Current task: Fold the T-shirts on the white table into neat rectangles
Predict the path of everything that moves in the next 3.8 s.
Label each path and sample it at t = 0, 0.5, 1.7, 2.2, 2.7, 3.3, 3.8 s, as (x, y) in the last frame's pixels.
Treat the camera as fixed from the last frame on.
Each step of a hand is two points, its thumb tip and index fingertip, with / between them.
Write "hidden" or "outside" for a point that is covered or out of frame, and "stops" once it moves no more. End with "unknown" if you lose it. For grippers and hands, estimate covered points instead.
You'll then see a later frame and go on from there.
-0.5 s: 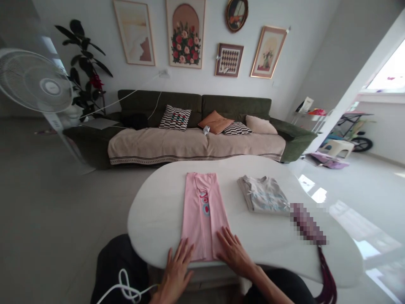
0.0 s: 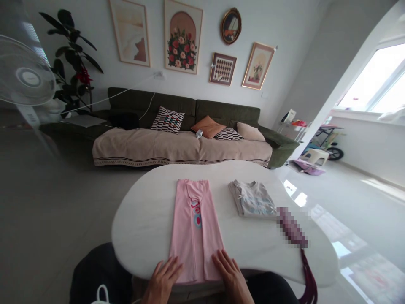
pink T-shirt: (195, 230) (196, 246) (200, 206) (201, 215) (202, 225) (195, 231) (190, 234)
left hand: (169, 297)/(181, 272) (173, 242)/(180, 245) (184, 184)/(186, 181) unknown
right hand: (224, 276)/(212, 257) (225, 236)/(223, 237) (221, 187)/(220, 186) (213, 248)/(208, 242) (212, 229)/(213, 222) (203, 236)/(206, 221) (218, 219)/(216, 221)

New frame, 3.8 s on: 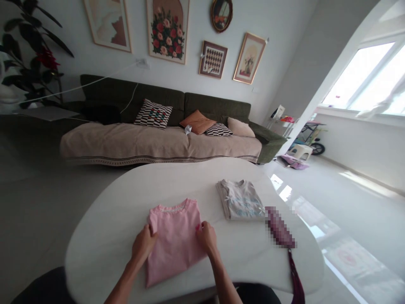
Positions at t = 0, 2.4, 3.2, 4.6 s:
pink T-shirt: (175, 241) (188, 182) (66, 240) (73, 244)
stack of folded grey and cream T-shirts: (242, 199) (204, 189) (89, 217) (98, 218)
white number 7 jersey with navy trim: hidden hidden (131, 217) (204, 229)
plain white T-shirt: hidden hidden (107, 200) (139, 207)
left hand: (155, 233)/(154, 230) (138, 261)/(138, 247) (95, 242)/(85, 236) (141, 187)/(136, 182)
right hand: (203, 227)/(201, 230) (190, 171)/(193, 170) (148, 212)/(149, 205) (222, 216)/(219, 219)

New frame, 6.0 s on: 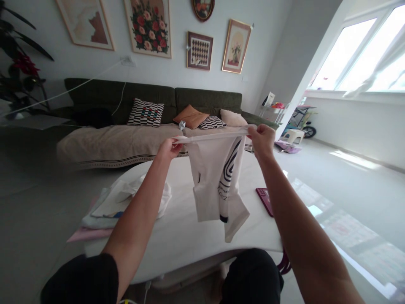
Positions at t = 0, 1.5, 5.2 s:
white number 7 jersey with navy trim: (218, 177) (208, 218) (211, 180)
left hand: (178, 135)/(177, 133) (203, 219)/(206, 211) (167, 138)/(168, 135)
right hand: (252, 126)/(257, 133) (217, 219)/(214, 216) (262, 137)/(261, 133)

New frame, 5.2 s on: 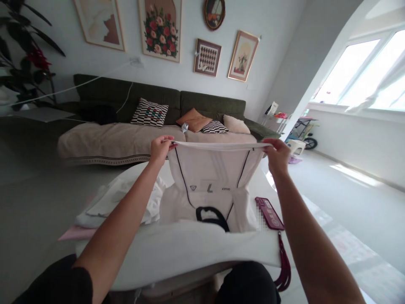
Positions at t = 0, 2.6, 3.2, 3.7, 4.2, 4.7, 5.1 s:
white number 7 jersey with navy trim: (212, 186) (208, 215) (209, 212) (213, 216) (212, 215) (212, 218) (210, 214)
left hand: (171, 140)/(172, 137) (170, 183)/(168, 187) (170, 176)/(168, 177) (201, 173)/(199, 176) (198, 194)/(198, 186) stops
right hand: (267, 147)/(266, 142) (166, 229)/(177, 212) (182, 240)/(178, 235) unknown

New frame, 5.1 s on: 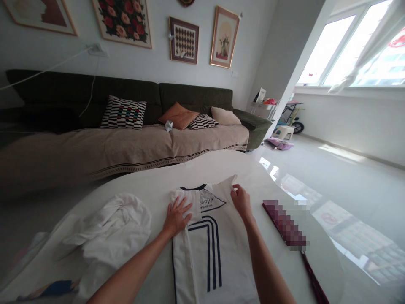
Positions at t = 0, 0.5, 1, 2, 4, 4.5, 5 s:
white number 7 jersey with navy trim: (211, 243) (205, 249) (204, 255) (204, 245) (210, 266) (210, 261) (205, 256)
left hand: (191, 215)/(193, 204) (189, 215)/(191, 210) (190, 198)/(189, 200) (219, 209)/(213, 193) (185, 229)/(186, 226) (186, 228)/(185, 224) (174, 291)/(179, 288)
right hand: (233, 192)/(230, 188) (234, 254)/(235, 244) outside/(228, 297) (220, 294)/(219, 266) (229, 227)/(225, 225) (227, 223)/(224, 218) (244, 289)/(233, 281)

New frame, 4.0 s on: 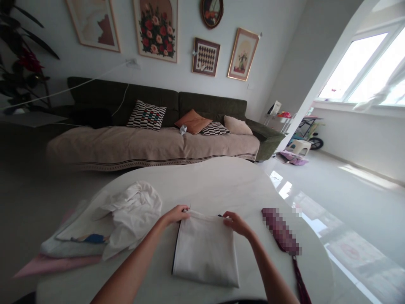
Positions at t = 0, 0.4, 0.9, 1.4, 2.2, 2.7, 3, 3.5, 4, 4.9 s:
white number 7 jersey with navy trim: (206, 249) (207, 245) (203, 237) (201, 242) (193, 260) (189, 245) (191, 247) (192, 244) (204, 239) (239, 192)
left hand: (189, 216)/(190, 214) (190, 215)/(189, 212) (176, 255)/(180, 255) (197, 222)/(194, 208) (176, 271)/(176, 261) (184, 267)/(187, 267) (168, 220)/(169, 216) (174, 219)/(172, 215) (180, 237)/(178, 226) (164, 260)/(168, 241)
right hand: (226, 221)/(223, 220) (225, 217)/(223, 213) (231, 267)/(223, 259) (209, 225)/(215, 213) (203, 219)/(200, 218) (209, 238)/(208, 231) (218, 227)/(221, 226) (217, 231)/(222, 230) (225, 230)/(227, 224) (223, 198)/(227, 190)

